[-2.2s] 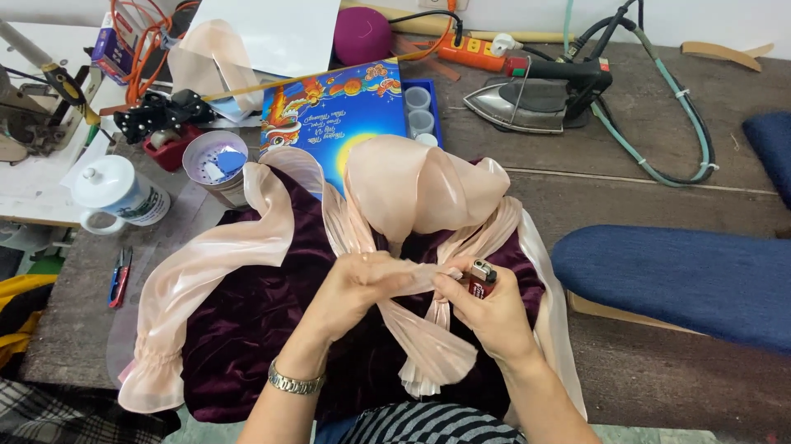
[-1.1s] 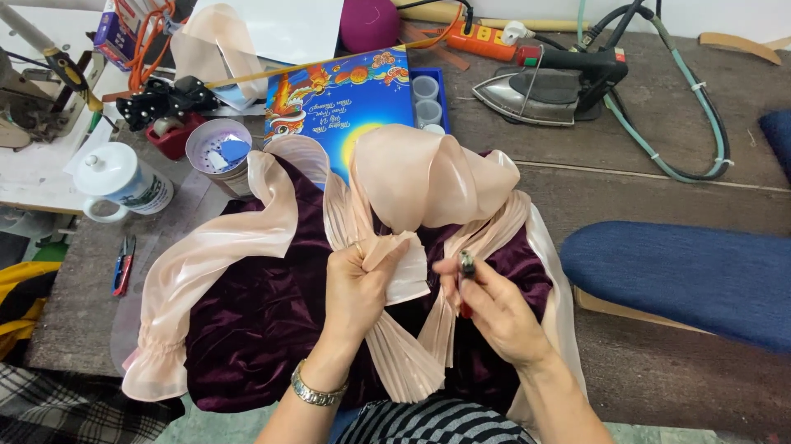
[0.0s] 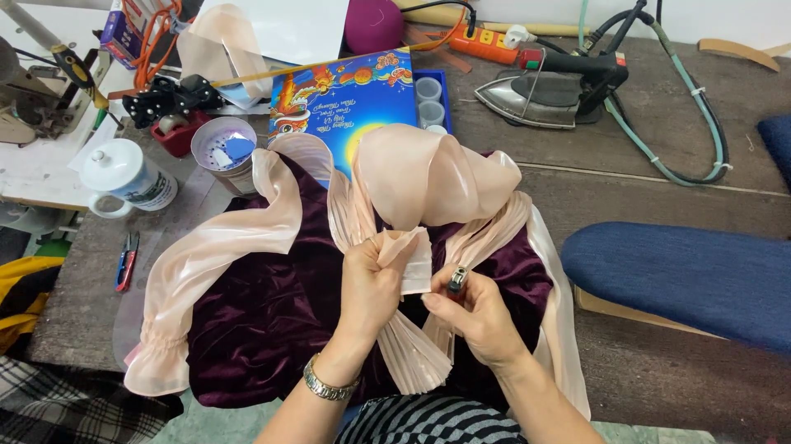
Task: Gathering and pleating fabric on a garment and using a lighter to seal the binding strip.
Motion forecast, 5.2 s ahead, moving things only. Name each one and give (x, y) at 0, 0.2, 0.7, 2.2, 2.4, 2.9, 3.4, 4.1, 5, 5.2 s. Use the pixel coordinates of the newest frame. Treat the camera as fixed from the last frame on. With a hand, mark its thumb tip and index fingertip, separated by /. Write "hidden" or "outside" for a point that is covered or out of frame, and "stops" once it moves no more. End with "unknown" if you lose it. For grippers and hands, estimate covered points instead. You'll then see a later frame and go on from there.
red lighter: (457, 285) (463, 279) (470, 289) (445, 304) (449, 287) (451, 280) (455, 277) (474, 271) (446, 302) (443, 304)
pleated peach fabric strip: (409, 260) (407, 261) (411, 268) (410, 278) (413, 280) (411, 284) (412, 285) (412, 274) (397, 274) (398, 274)
left hand: (414, 235)/(418, 259) (412, 238)/(415, 261) (415, 249)/(424, 248) (415, 261)/(426, 261) (416, 265)/(427, 263) (415, 268)/(427, 264) (416, 270)/(428, 266) (410, 282)/(403, 281) (393, 234)/(371, 269) (390, 232)/(380, 271)
right hand: (423, 298)/(434, 302) (438, 294)/(442, 300) (456, 286)/(455, 319) (427, 317)/(451, 322) (428, 299)/(455, 306) (432, 292)/(459, 299) (439, 289)/(464, 299) (436, 280)/(440, 285) (410, 306)/(418, 318) (406, 309)/(411, 319)

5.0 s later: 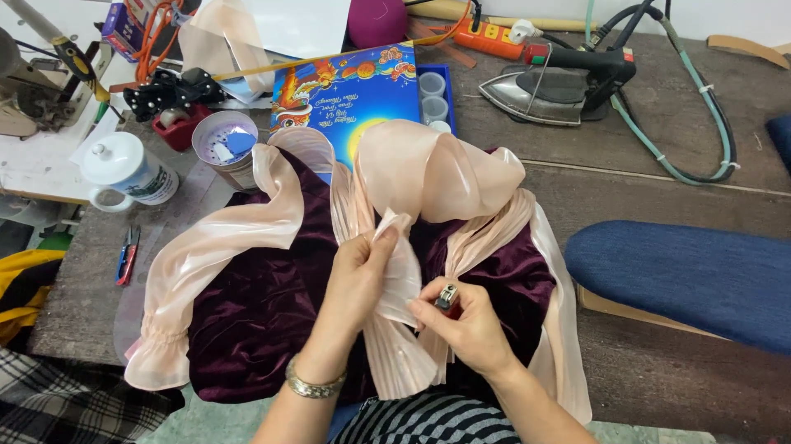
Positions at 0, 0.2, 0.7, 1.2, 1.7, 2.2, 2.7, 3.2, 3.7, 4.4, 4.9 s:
red lighter: (447, 300) (444, 302) (456, 279) (448, 297) (439, 303) (445, 296) (448, 288) (459, 257) (466, 268) (452, 291) (436, 320)
pleated peach fabric strip: (398, 271) (398, 271) (403, 272) (407, 274) (407, 275) (407, 280) (407, 288) (407, 293) (405, 274) (397, 285) (388, 294)
left hand: (394, 230)/(371, 265) (391, 228)/(381, 267) (407, 238)/(372, 272) (412, 243)/(398, 273) (411, 243)/(397, 274) (413, 249)/(394, 281) (417, 259)/(393, 289) (418, 266)/(393, 294) (414, 268)/(395, 275) (366, 216)/(376, 233) (374, 220)/(376, 246)
right hand: (410, 303)/(418, 315) (406, 306)/(412, 317) (445, 282)/(437, 306) (424, 301)/(439, 317) (419, 314)/(439, 317) (425, 308)/(452, 313) (429, 303)/(455, 304) (431, 263)/(448, 277) (427, 277)/(432, 284) (415, 302)/(429, 310) (399, 318)/(415, 329)

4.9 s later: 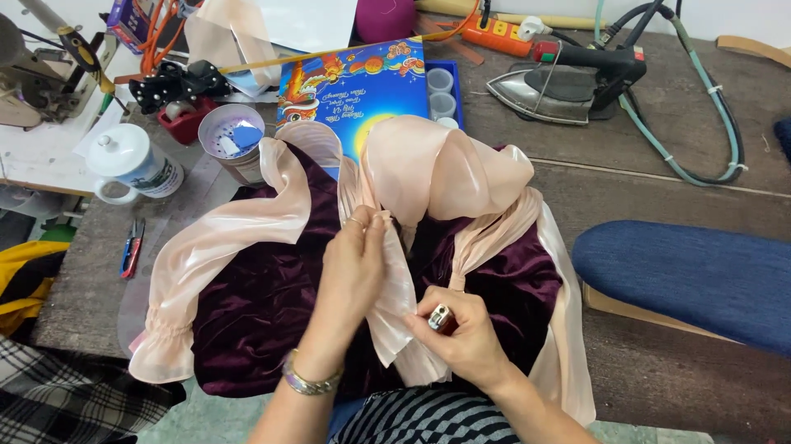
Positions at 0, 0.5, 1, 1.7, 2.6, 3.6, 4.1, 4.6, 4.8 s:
red lighter: (441, 319) (447, 297) (458, 289) (441, 293) (451, 268) (453, 267) (472, 244) (460, 272) (465, 266)
pleated peach fabric strip: (393, 292) (410, 278) (411, 273) (413, 274) (417, 283) stops
left hand: (380, 217)/(382, 244) (395, 219)/(394, 238) (397, 221)/(401, 232) (401, 224)/(401, 243) (413, 234)/(411, 243) (419, 247)/(409, 256) stops
right hand: (404, 317)/(421, 329) (414, 310)/(424, 308) (430, 294)/(447, 307) (424, 301)/(441, 296) (433, 280)/(458, 274) (436, 284)/(464, 276) (456, 246)/(477, 277) (443, 282)/(471, 282) (443, 275)/(472, 282)

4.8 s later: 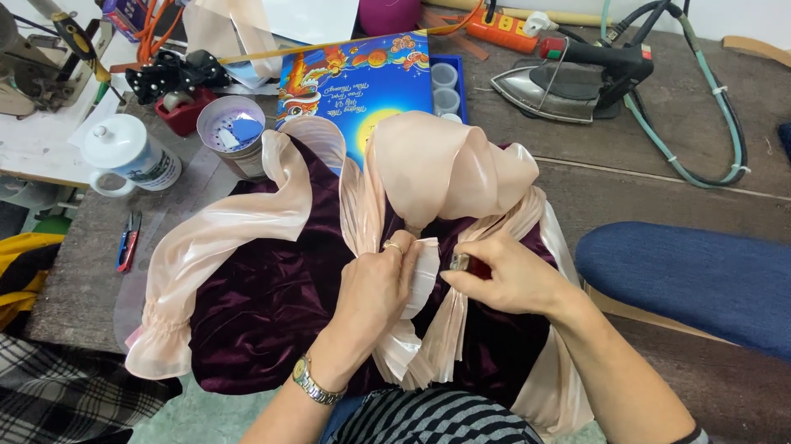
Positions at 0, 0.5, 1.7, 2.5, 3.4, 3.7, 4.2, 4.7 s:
red lighter: (468, 265) (462, 271) (469, 250) (474, 249) (456, 281) (463, 265) (463, 272) (464, 261)
left hand: (424, 246)/(408, 257) (425, 247)/(409, 259) (432, 257)/(419, 270) (410, 242)/(408, 245) (416, 247)/(412, 250) (419, 249)/(414, 252) (422, 252)/(415, 255) (426, 258)/(417, 262)
right hand: (446, 274)/(475, 281) (447, 285)/(475, 284) (433, 254)/(427, 243) (463, 247)/(450, 277) (437, 291)/(465, 301) (444, 277)/(470, 287) (445, 282)/(472, 290) (446, 270)/(476, 276)

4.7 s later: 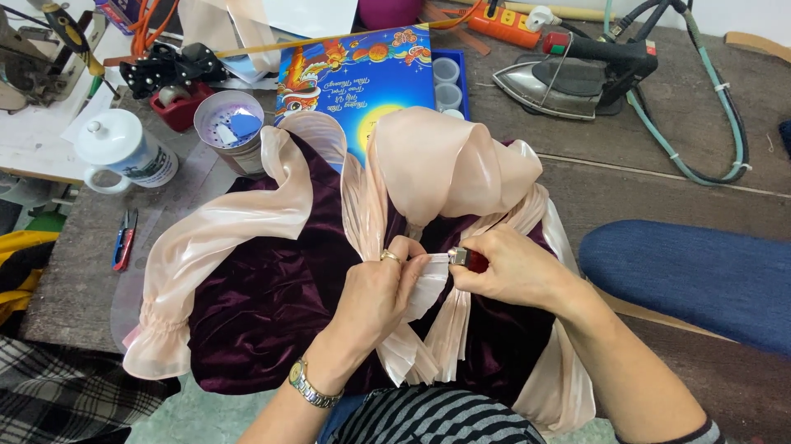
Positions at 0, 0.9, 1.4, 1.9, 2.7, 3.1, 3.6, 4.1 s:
red lighter: (467, 259) (499, 260) (492, 270) (477, 292) (488, 289) (482, 285) (485, 286) (439, 336)
pleated peach fabric strip: (426, 286) (412, 282) (401, 286) (411, 293) (415, 300) (416, 309) (418, 313) (396, 323)
left hand: (430, 257)/(420, 260) (399, 231)/(400, 231) (384, 229)/(387, 233) (390, 235)/(388, 243) (386, 246)/(395, 238) (419, 266)/(410, 240) (410, 257)/(409, 246) (360, 243)/(363, 260)
right hand: (449, 269)/(479, 274) (457, 269)/(463, 283) (458, 260)/(447, 278) (430, 293)/(428, 283) (445, 285)/(441, 284) (437, 279)/(432, 267) (442, 279)/(442, 287) (410, 346)/(439, 350)

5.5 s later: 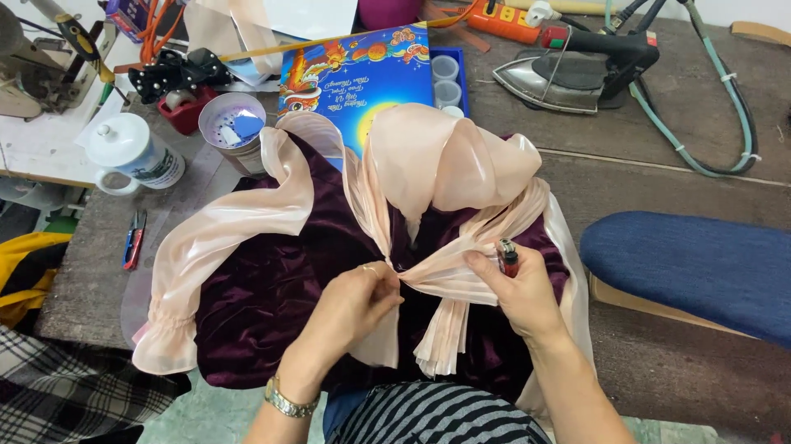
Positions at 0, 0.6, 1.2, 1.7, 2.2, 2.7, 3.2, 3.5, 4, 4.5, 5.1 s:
red lighter: (508, 258) (516, 263) (506, 272) (492, 292) (501, 277) (478, 271) (483, 274) (480, 273) (483, 278) (479, 279) (488, 272)
pleated peach fabric strip: (455, 276) (460, 279) (459, 285) (443, 291) (435, 275) (410, 274) (415, 287) (416, 290) (420, 291) (419, 300) (411, 297)
left hand: (399, 307)/(398, 288) (388, 304)/(399, 294) (427, 283)/(432, 266) (434, 260)/(429, 255) (434, 276)/(444, 261) (419, 268)/(412, 271) (400, 275)/(417, 276) (417, 278)/(418, 274) (413, 281)/(420, 276) (417, 284)/(415, 283) (404, 273)/(414, 266)
right hand: (472, 259)/(480, 265) (479, 259)/(506, 280) (465, 274)/(485, 289) (444, 294)/(451, 299) (457, 274)/(443, 273) (432, 268)/(432, 270) (436, 276)/(430, 275) (431, 279)/(428, 276) (441, 280)/(438, 280) (434, 284)/(435, 289) (442, 269)/(441, 264)

